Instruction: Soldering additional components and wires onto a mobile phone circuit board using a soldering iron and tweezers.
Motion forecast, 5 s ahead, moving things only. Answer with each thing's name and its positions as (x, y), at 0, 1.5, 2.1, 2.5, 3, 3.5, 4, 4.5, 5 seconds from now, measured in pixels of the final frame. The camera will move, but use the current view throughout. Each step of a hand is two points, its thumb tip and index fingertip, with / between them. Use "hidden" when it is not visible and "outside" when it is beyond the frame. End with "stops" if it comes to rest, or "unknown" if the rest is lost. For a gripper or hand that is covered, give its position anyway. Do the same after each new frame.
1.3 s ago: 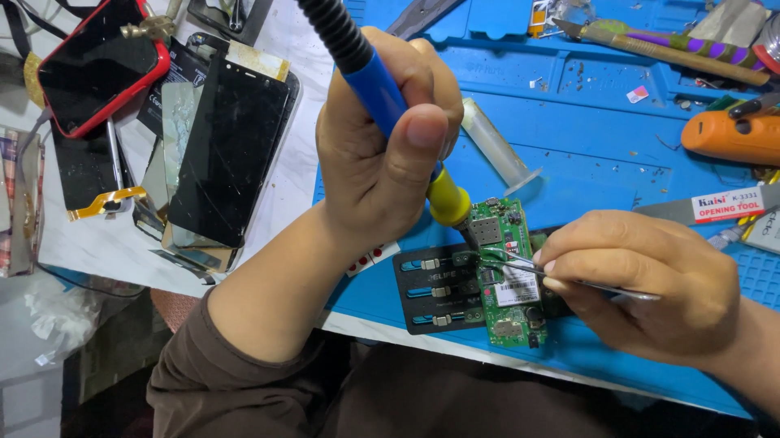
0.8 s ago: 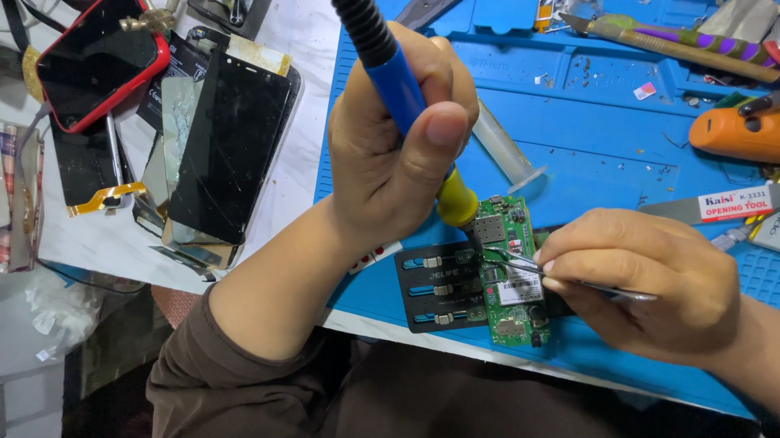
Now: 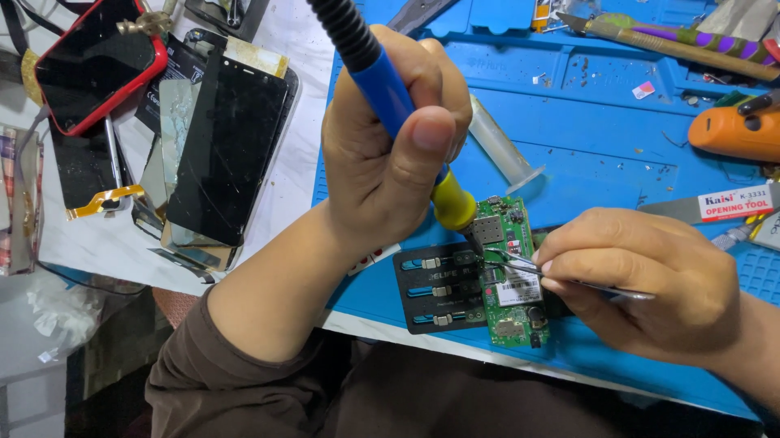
left hand: (437, 120)/(431, 111) (442, 117)/(433, 116) (444, 119)/(435, 116) (440, 114)/(432, 113) (420, 118)/(421, 114) (439, 119)/(431, 117) (440, 114)/(432, 113) (433, 117)/(423, 112) (431, 113)/(430, 110)

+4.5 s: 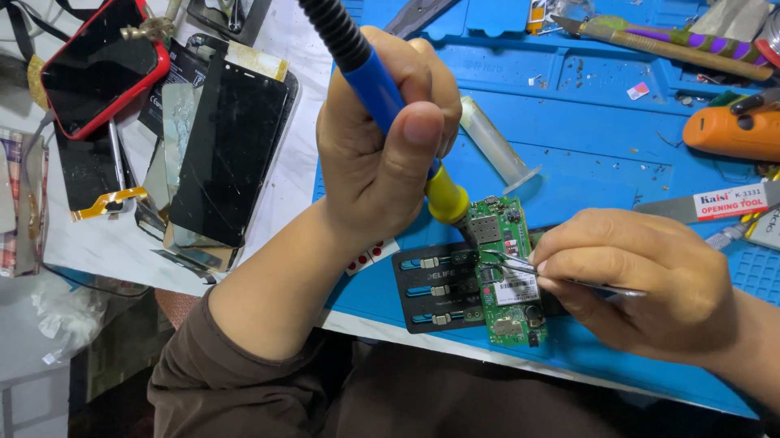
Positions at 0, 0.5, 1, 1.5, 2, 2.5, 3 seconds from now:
left hand: (425, 115)/(417, 111) (423, 111)/(423, 109) (430, 108)/(424, 111) (426, 109)/(426, 109) (436, 104)/(429, 107) stops

